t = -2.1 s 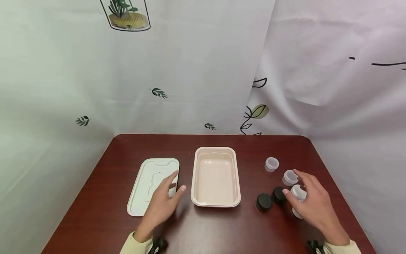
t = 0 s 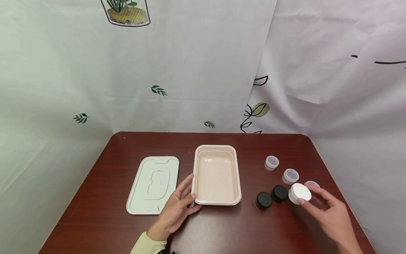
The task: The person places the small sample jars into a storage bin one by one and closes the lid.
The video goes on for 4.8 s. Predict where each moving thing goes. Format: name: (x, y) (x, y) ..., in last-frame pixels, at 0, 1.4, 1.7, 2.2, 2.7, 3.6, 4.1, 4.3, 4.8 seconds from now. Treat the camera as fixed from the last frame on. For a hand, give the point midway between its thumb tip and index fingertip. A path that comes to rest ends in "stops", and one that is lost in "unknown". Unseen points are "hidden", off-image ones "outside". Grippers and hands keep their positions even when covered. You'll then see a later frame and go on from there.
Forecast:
small white jar: (299, 194) (209, 155) (206, 159) stops
right hand: (302, 193) (207, 156) (203, 160) (202, 164) (202, 164) (212, 154) (242, 151) (257, 153) (293, 171)

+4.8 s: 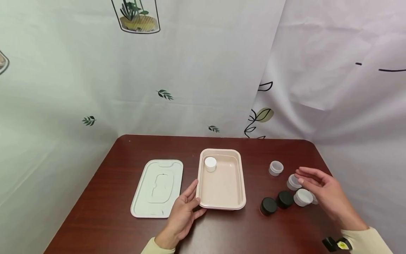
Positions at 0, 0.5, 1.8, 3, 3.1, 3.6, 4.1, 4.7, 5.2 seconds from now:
small white jar: (303, 198) (303, 198) (302, 201) (295, 184) (291, 181) (263, 171) (234, 166) (214, 169) (209, 173)
right hand: (298, 176) (306, 190) (303, 201) (297, 184) (293, 181) (263, 172) (232, 167) (212, 170) (207, 174)

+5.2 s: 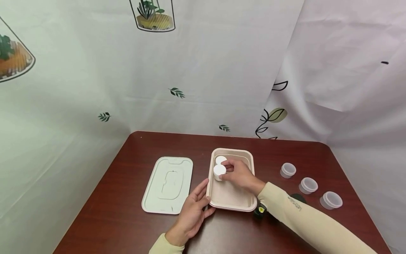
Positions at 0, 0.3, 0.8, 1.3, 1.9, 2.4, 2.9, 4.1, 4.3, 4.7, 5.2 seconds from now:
small black jar: (298, 198) (298, 198) (298, 198) (298, 198) (298, 198) (298, 198) (298, 201) (296, 193) (294, 185) (279, 173) (247, 172)
right hand: (217, 173) (217, 176) (220, 168) (242, 162) (299, 185) (308, 200) (299, 204) (296, 192) (293, 185) (277, 174) (246, 173)

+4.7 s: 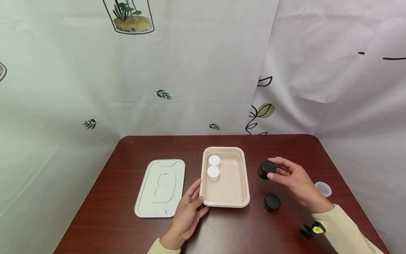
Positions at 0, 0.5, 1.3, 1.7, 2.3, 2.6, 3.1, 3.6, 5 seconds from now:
small black jar: (266, 169) (236, 170) (214, 183) stops
small black jar: (272, 203) (272, 203) (272, 203) (272, 203) (272, 203) (272, 203) (272, 203) (272, 203) (264, 187)
right hand: (267, 170) (235, 171) (211, 183) (210, 188) (210, 189) (214, 183) (241, 170) (271, 182) (263, 185)

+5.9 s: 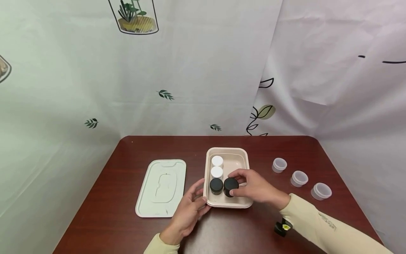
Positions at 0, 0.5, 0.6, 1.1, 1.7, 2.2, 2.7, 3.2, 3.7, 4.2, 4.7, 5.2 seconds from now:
small black jar: (231, 187) (223, 192) (222, 193) (218, 195) (217, 195) (222, 195) stops
right hand: (227, 188) (219, 196) (218, 197) (214, 197) (216, 194) (227, 181) (250, 171) (290, 168) (327, 177) (332, 184) (324, 191) (326, 190)

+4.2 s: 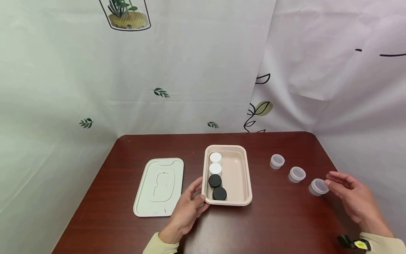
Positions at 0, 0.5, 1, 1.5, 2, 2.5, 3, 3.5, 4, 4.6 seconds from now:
small translucent jar: (318, 187) (318, 187) (319, 185) (317, 171) (287, 154) (258, 149) (233, 152) (226, 156) (225, 158) (225, 160)
right hand: (330, 180) (322, 187) (324, 187) (323, 172) (289, 154) (258, 148) (233, 152) (225, 155) (224, 157) (224, 163)

